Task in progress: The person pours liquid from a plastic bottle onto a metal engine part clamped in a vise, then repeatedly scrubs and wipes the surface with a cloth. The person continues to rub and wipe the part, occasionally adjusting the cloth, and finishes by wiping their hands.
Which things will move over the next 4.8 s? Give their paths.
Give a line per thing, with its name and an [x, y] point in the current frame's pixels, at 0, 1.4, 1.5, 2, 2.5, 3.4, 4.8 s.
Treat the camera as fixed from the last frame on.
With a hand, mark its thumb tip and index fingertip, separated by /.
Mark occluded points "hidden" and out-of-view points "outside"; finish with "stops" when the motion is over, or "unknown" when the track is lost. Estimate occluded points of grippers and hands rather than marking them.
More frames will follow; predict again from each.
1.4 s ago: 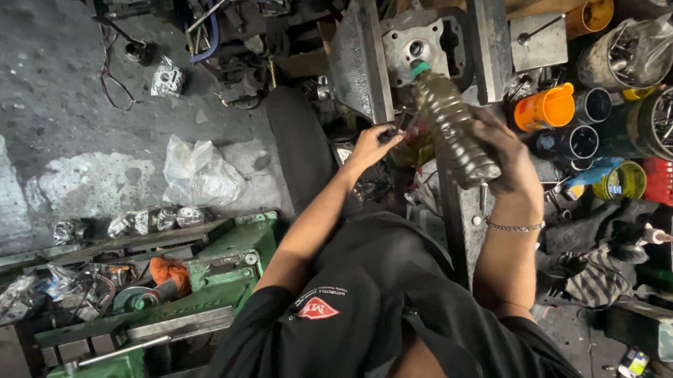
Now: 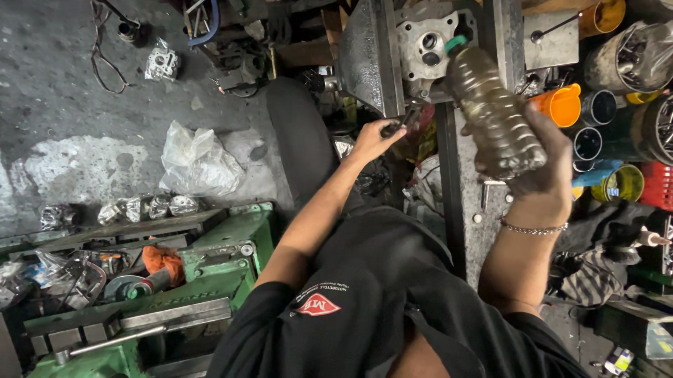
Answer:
plastic bottle with green cap: [494, 110] [483, 116] [490, 113] [491, 117] [488, 121] [563, 149] [525, 151]
left hand: [404, 133]/[401, 125] [407, 134]/[402, 126] [406, 134]/[403, 126] [407, 135]/[402, 126] [408, 135]/[400, 127] [403, 138]/[396, 126] [387, 118]/[387, 115]
right hand: [531, 105]/[499, 96] [520, 113]/[474, 107] [535, 116]/[501, 102] [528, 111]/[489, 109] [521, 119]/[484, 109] [558, 138]/[616, 130] [399, 108]/[382, 103]

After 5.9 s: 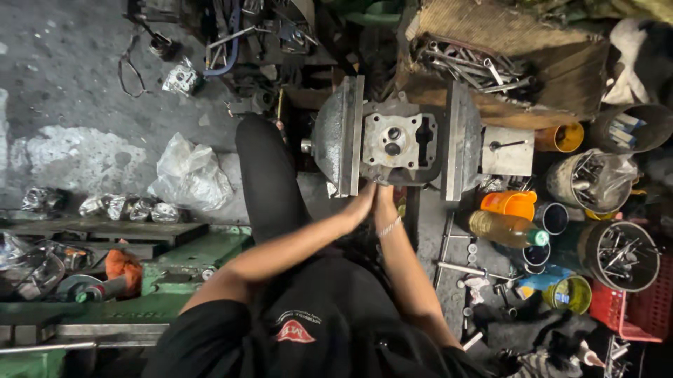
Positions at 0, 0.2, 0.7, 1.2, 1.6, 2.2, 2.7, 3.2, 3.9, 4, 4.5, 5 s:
left hand: [374, 179]/[376, 173] [371, 178]/[377, 178] [373, 191]/[381, 188] [372, 190]/[383, 192] [367, 177]/[372, 177] [371, 184]/[374, 185] [368, 179]/[365, 176] [370, 171]/[365, 165] [377, 182]/[377, 180] [370, 171]/[364, 167] [372, 167]/[365, 161] [374, 167]/[368, 158]
right hand: [386, 165]/[375, 158] [383, 173]/[373, 165] [372, 191]/[360, 183] [380, 190]/[369, 182] [379, 184]/[367, 177] [397, 171]/[387, 164] [379, 171]/[375, 168] [384, 182]/[378, 174] [384, 175]/[375, 171] [388, 179]/[380, 172] [381, 173]/[376, 166] [383, 168]/[375, 161]

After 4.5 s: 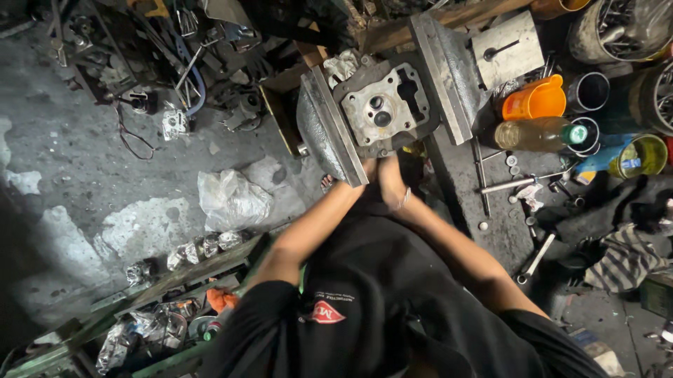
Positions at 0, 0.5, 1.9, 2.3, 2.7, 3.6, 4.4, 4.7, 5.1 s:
left hand: [373, 141]/[365, 134] [375, 140]/[366, 130] [374, 150]/[386, 149] [373, 142]/[389, 142] [373, 140]/[386, 142] [372, 144]/[386, 147] [374, 139]/[379, 140] [372, 150]/[378, 150] [378, 152]/[381, 151]

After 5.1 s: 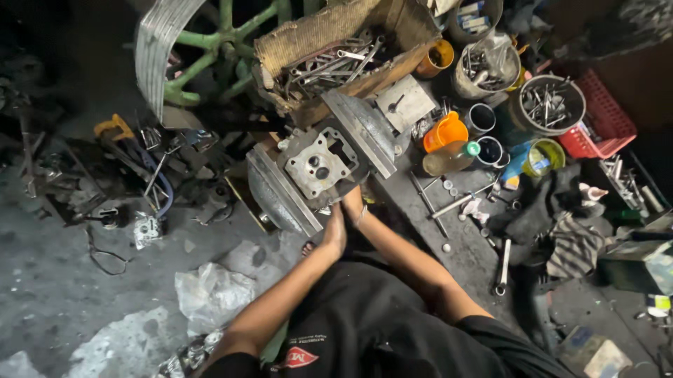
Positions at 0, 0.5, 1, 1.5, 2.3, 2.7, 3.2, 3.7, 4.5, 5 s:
left hand: [336, 200]/[341, 200] [329, 192]/[334, 195] [330, 191]/[332, 191] [332, 194]/[332, 191] [333, 197]/[335, 188] [335, 197]/[335, 193] [332, 191]/[334, 180] [341, 193]/[339, 181] [332, 188]/[335, 184] [328, 178]/[336, 174]
right hand: [338, 182]/[331, 178] [344, 183]/[335, 179] [346, 191]/[336, 187] [346, 194]/[336, 193] [346, 192]/[339, 187] [350, 189]/[340, 185] [347, 192]/[338, 189] [347, 194]/[336, 193] [343, 187]/[339, 180] [344, 180]/[338, 175]

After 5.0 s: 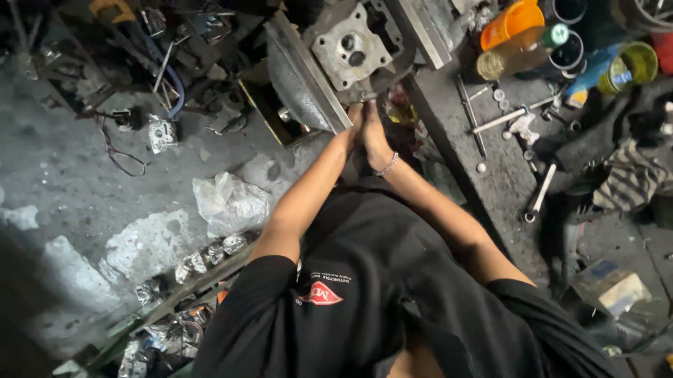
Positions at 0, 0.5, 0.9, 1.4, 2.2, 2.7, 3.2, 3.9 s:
left hand: [355, 92]/[363, 89] [352, 99]/[365, 99] [343, 108]/[369, 101] [356, 106]/[369, 110] [359, 101]/[371, 100] [360, 104]/[361, 97] [360, 111]/[359, 109] [357, 107]/[353, 104]
right hand: [372, 96]/[366, 90] [373, 103]/[370, 100] [369, 108]/[372, 102] [371, 108]/[367, 103] [374, 106]/[365, 101] [372, 109]/[362, 105] [375, 100]/[365, 96] [378, 103]/[368, 97]

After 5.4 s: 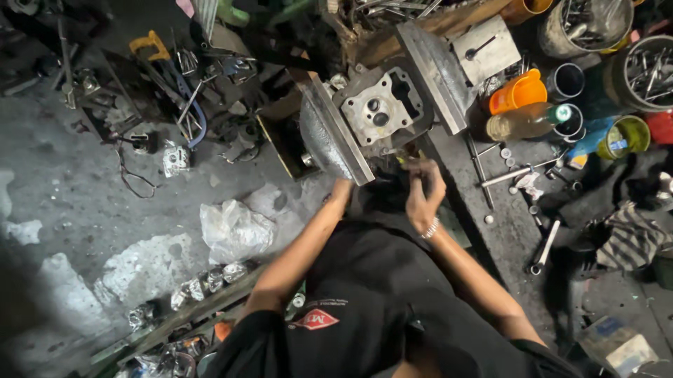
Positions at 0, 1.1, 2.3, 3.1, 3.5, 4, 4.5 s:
left hand: [357, 159]/[362, 155] [384, 155]/[387, 156] [379, 159]/[382, 157] [374, 151]/[370, 146] [370, 160]/[367, 156] [369, 149]/[364, 142] [371, 142]/[364, 135]
right hand: [413, 167]/[410, 159] [386, 155]/[386, 131] [417, 163]/[418, 153] [383, 135]/[375, 131] [374, 143]/[369, 137] [382, 138]/[371, 134] [382, 143]/[374, 137]

